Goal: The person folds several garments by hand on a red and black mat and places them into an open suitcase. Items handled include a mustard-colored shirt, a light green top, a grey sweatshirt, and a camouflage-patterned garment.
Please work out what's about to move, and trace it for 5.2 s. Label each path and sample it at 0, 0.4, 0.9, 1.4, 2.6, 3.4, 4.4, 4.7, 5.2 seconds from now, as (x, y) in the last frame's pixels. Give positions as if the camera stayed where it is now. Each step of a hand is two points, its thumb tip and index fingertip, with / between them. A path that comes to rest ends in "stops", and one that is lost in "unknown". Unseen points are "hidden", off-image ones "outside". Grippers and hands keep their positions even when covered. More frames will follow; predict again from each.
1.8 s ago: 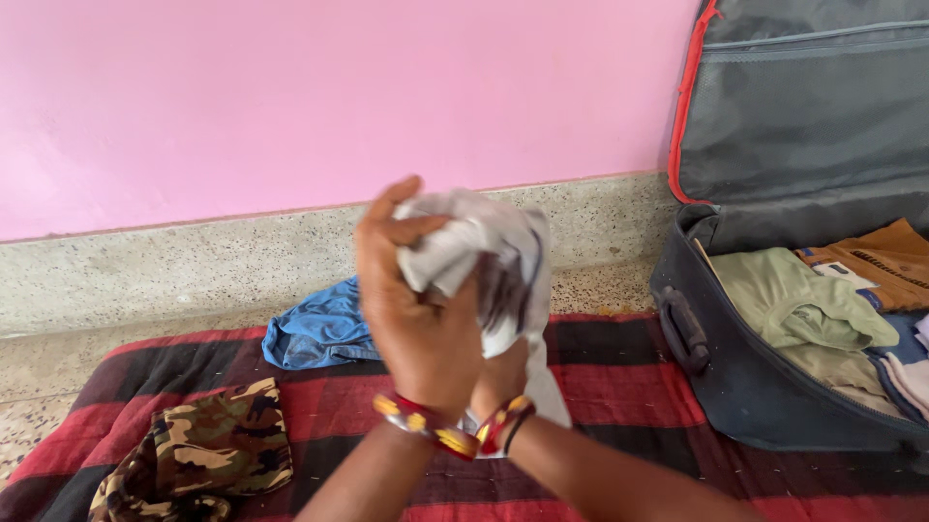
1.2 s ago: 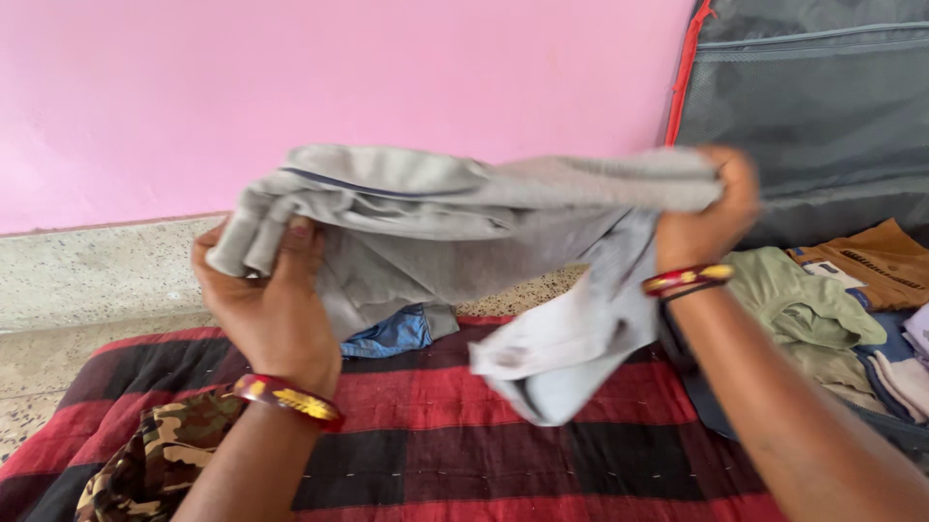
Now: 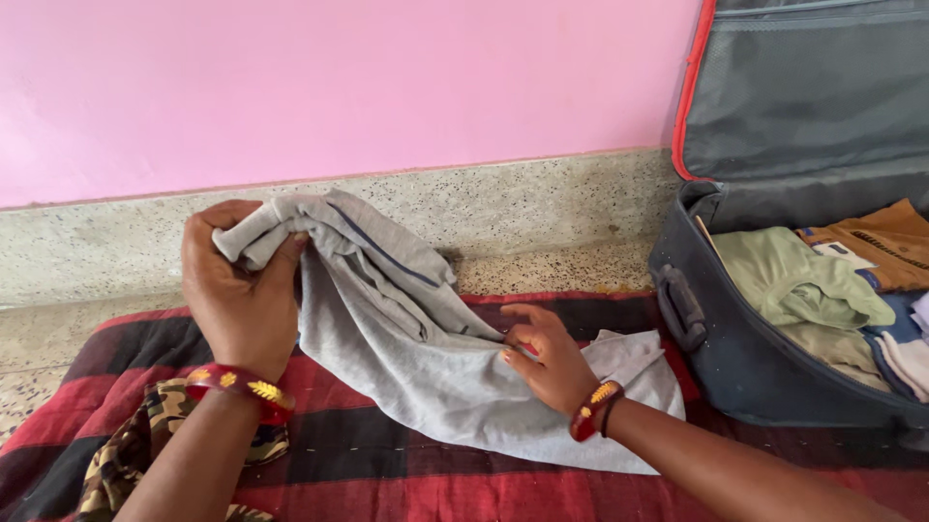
light grey sweatpants: (436, 355) (449, 337) (505, 429) (426, 370) (374, 376) (386, 382) (414, 396) (431, 402) (463, 382)
left hand: (300, 230)/(257, 219) (269, 309)/(244, 325) (449, 367)/(476, 315) (303, 274)/(328, 223) (216, 361)/(227, 328) (320, 290)/(349, 251) (312, 378)/(324, 364) (444, 364)/(454, 347) (376, 440)/(378, 421)
right hand: (506, 353)/(515, 349) (521, 285)/(518, 282) (440, 347)/(435, 348) (470, 356)/(501, 349) (508, 320)/(503, 316) (467, 393)/(475, 382) (554, 387)/(551, 361) (500, 378)/(488, 312) (570, 331)/(576, 316)

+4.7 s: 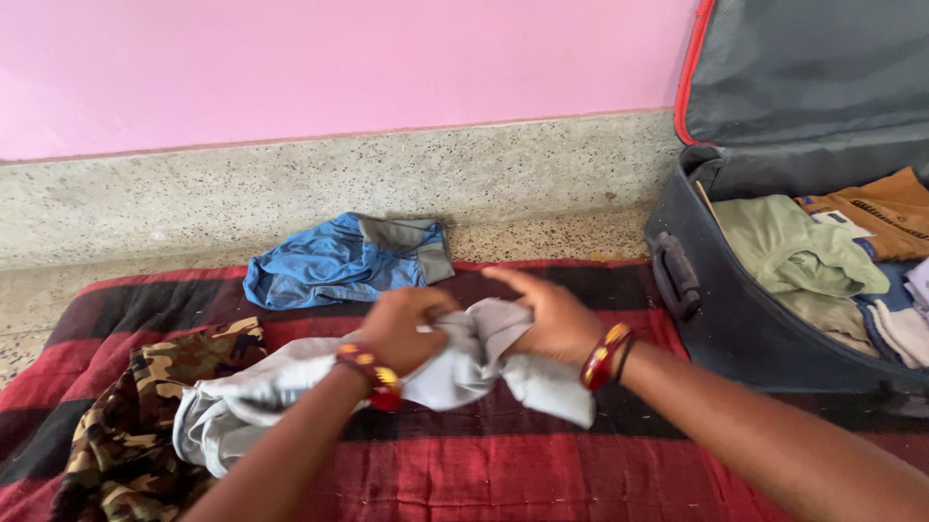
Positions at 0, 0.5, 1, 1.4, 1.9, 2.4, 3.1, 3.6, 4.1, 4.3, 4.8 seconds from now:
light grey sweatpants: (428, 374) (461, 353) (549, 343) (494, 307) (410, 413) (448, 395) (442, 398) (457, 405) (461, 409) (460, 411) (445, 405)
left hand: (441, 335)/(452, 318) (372, 411)/(374, 391) (402, 459)/(406, 418) (210, 350)/(238, 305) (276, 464)/(305, 425) (474, 497)/(508, 434) (489, 429)/(486, 395) (459, 400)/(439, 353) (448, 337)/(458, 313) (461, 344)/(461, 337) (536, 412)/(524, 366)
right hand: (499, 349)/(488, 282) (573, 302)/(579, 287) (727, 241)/(715, 219) (757, 310)/(730, 276) (676, 512)/(656, 440) (887, 438)/(817, 396) (675, 433)/(674, 389) (635, 415)/(658, 374) (642, 355)/(635, 341) (628, 354)/(625, 346) (585, 426)/(606, 379)

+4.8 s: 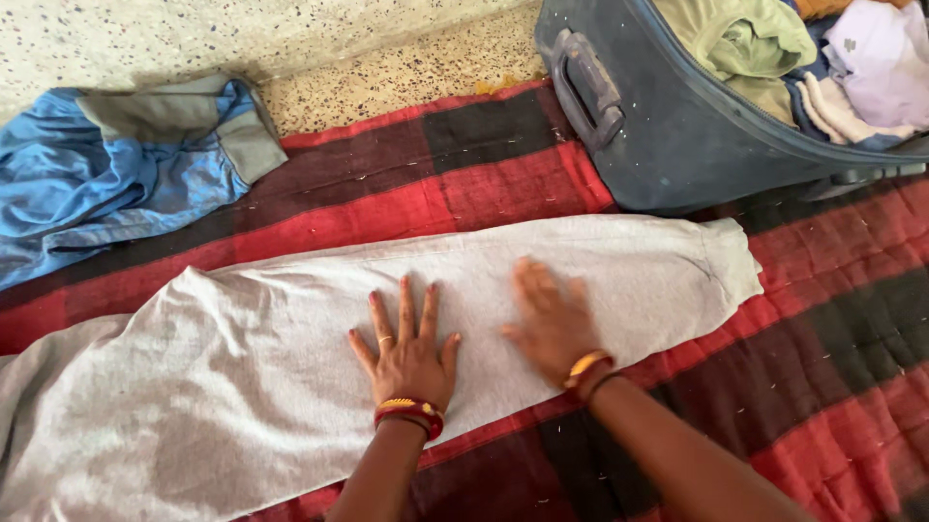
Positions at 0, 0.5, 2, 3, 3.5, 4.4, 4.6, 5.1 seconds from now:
light grey sweatpants: (341, 355) (335, 361) (276, 373) (188, 403) (222, 401) (398, 362) (323, 376) (321, 375)
left hand: (455, 334)/(431, 282) (450, 350)/(428, 297) (405, 385)/(427, 331) (239, 407)/(226, 372) (262, 420)/(250, 395) (251, 387)/(211, 368) (179, 384)/(174, 372) (257, 395)/(241, 393)
right hand: (512, 326)/(527, 269) (713, 246)/(756, 237) (581, 297)/(598, 276) (390, 334)/(418, 299) (386, 355)/(398, 340) (496, 327)/(487, 286) (295, 389)/(301, 323) (296, 418)/(288, 369)

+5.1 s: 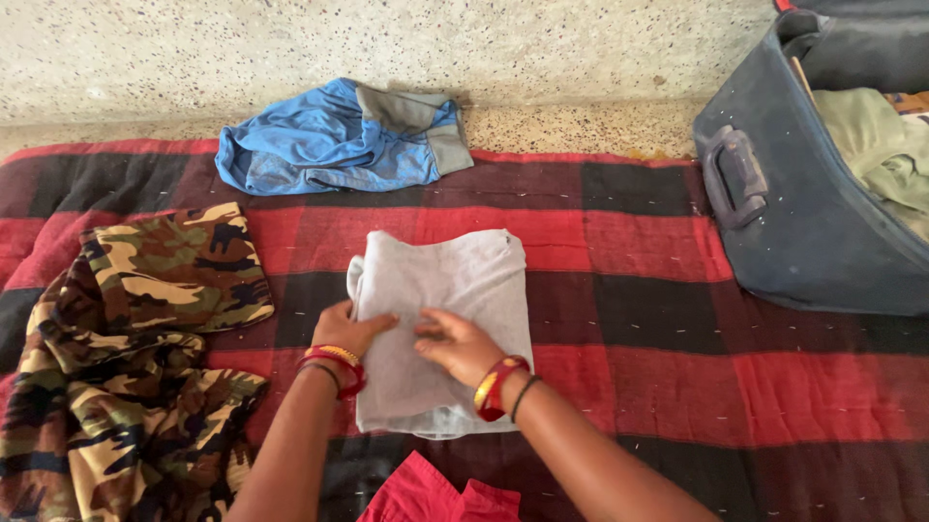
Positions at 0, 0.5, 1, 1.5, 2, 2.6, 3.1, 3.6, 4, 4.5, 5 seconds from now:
light grey sweatpants: (443, 322) (525, 195) (507, 310) (515, 315) (509, 313) (507, 325) (510, 332) (509, 319) (511, 326) (508, 322) (532, 296)
left hand: (396, 318)/(378, 316) (533, 276)/(585, 238) (464, 346)/(447, 301) (454, 350)/(434, 335) (468, 342)/(424, 316) (505, 294)/(496, 246) (477, 296)/(427, 255) (496, 317)/(488, 265) (487, 323)/(439, 278) (472, 339)/(436, 270) (507, 322)/(461, 252)
right hand: (420, 345)/(419, 310) (659, 293)/(652, 278) (581, 338)/(617, 319) (590, 352)/(607, 328) (561, 361)/(583, 341) (510, 296)/(519, 254) (568, 290)/(609, 260) (511, 330)/(538, 284) (568, 334)/(613, 298) (560, 346)/(600, 300) (618, 312)/(655, 221)

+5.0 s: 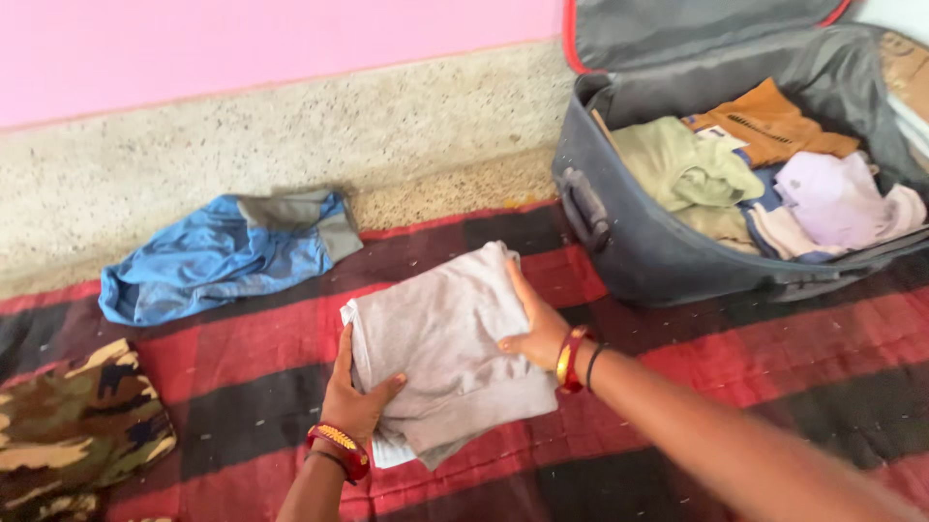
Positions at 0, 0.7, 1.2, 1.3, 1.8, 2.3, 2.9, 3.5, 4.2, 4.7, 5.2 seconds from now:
light grey sweatpants: (447, 348) (564, 276) (703, 196) (740, 176) (754, 208) (757, 201) (751, 205) stops
camouflage pants: (76, 428) (76, 428) (76, 428) (76, 428) (76, 428) (76, 428) (76, 428) (76, 428) (87, 494) (220, 382) (309, 278)
left hand: (403, 380)/(354, 326) (556, 299)/(490, 218) (714, 208)/(662, 114) (757, 197)/(700, 106) (783, 232)/(766, 161) (776, 242)/(758, 179) (575, 208)/(553, 120) (321, 362)/(280, 286) outside (188, 313)/(177, 299) (187, 192)/(221, 182)
right hand: (502, 345)/(510, 260) (667, 266)/(682, 167) (828, 179)/(866, 81) (860, 162)/(895, 69) (813, 214)/(837, 162) (785, 217)/(797, 169) (642, 158)/(647, 89) (373, 268)/(343, 202) (280, 410)/(246, 367) (352, 416)/(295, 349) (389, 275)/(377, 222)

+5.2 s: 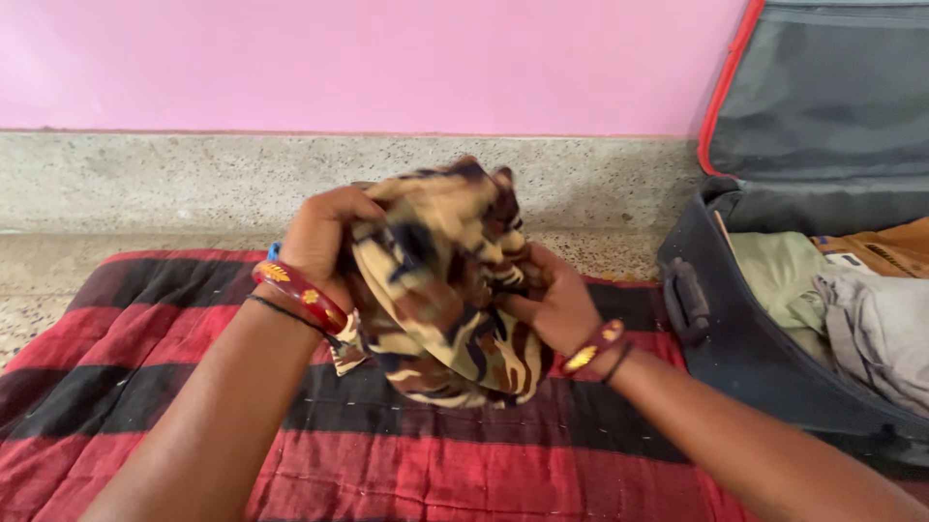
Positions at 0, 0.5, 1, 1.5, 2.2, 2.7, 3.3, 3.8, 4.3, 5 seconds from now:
camouflage pants: (436, 287) (504, 348) (492, 335) (475, 337) (488, 317) (493, 321) (486, 330) (488, 319) (503, 347) (493, 358)
left hand: (374, 201)/(395, 197) (506, 372)/(474, 271) (465, 302)/(457, 231) (348, 246)/(343, 224) (303, 220)/(307, 208) (319, 229)/(329, 217) (298, 242)/(312, 234) (299, 227)/(307, 212) (486, 253)/(516, 210) (466, 282)/(500, 160)
right hand: (501, 300)/(499, 251) (559, 246)/(554, 244) (516, 285)/(507, 233) (583, 276)/(545, 246) (617, 231)/(602, 213) (633, 242)/(609, 217) (628, 274)/(592, 258) (632, 252)/(614, 234) (575, 257)/(544, 262) (472, 290)/(474, 248)

